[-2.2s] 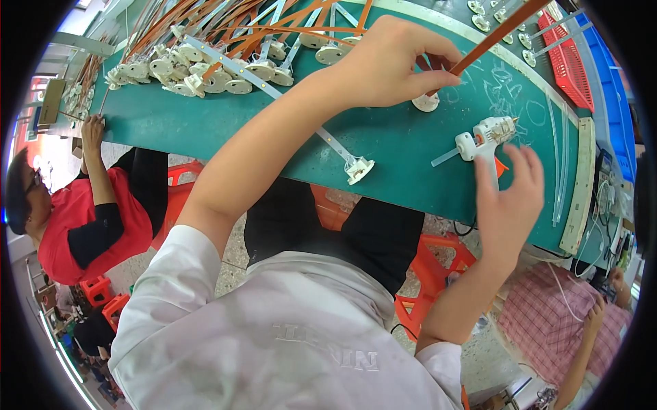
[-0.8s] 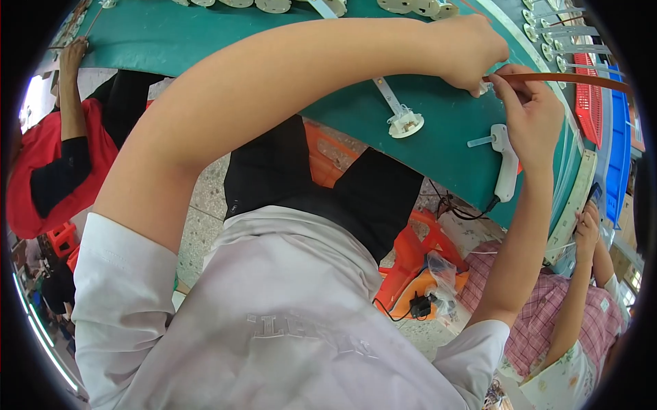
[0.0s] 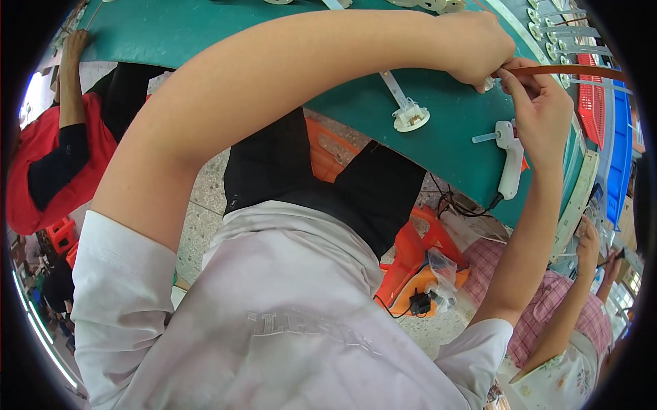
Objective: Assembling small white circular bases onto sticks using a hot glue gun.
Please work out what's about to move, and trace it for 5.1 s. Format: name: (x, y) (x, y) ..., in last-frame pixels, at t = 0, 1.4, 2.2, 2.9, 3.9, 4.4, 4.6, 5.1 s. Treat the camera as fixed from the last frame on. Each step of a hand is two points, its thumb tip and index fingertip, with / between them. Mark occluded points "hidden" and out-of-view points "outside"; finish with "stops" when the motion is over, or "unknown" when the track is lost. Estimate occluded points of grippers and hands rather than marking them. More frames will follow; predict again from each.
orange-backed LED strip with white round base: (546, 70) (550, 75) (544, 69) (549, 65) (539, 83) (539, 75) (537, 78) (538, 81)
left hand: (479, 80)/(487, 68) (477, 81)/(483, 69) (478, 78)/(480, 62) (486, 83)/(482, 57) (473, 91)/(495, 75) stops
right hand: (506, 73)/(505, 60) (503, 74)/(502, 63) (498, 72)/(499, 60) (502, 68)/(509, 65) (503, 82)/(506, 75) (505, 84)/(504, 77) (499, 82)/(500, 73) (506, 80)/(505, 69)

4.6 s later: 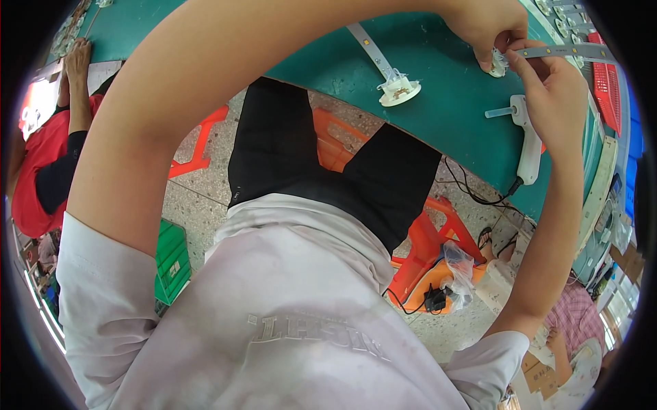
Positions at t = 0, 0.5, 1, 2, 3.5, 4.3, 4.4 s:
orange-backed LED strip with white round base: (552, 50) (553, 54) (556, 53) (559, 59) (556, 59) (577, 40) (578, 38)
left hand: (483, 66)/(495, 48) (487, 68)/(498, 51) (486, 68)/(498, 53) (486, 70)/(497, 53) (485, 69)/(494, 50) (534, 60)/(539, 49) (526, 57)/(533, 46)
right hand: (512, 55)/(512, 47) (519, 53)/(517, 42) (517, 54)/(517, 46) (520, 58)/(514, 50) (511, 59)/(514, 54) (546, 108)/(562, 109) (526, 129)/(553, 130)

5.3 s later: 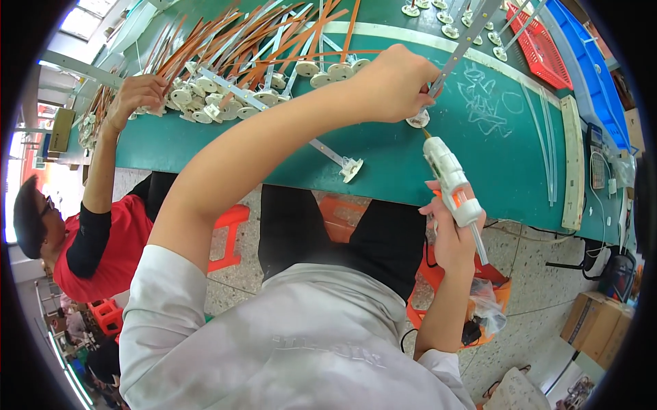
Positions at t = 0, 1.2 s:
white hot glue gun: (452, 182) (443, 164)
right hand: (437, 199)/(439, 187) (430, 179)/(437, 181)

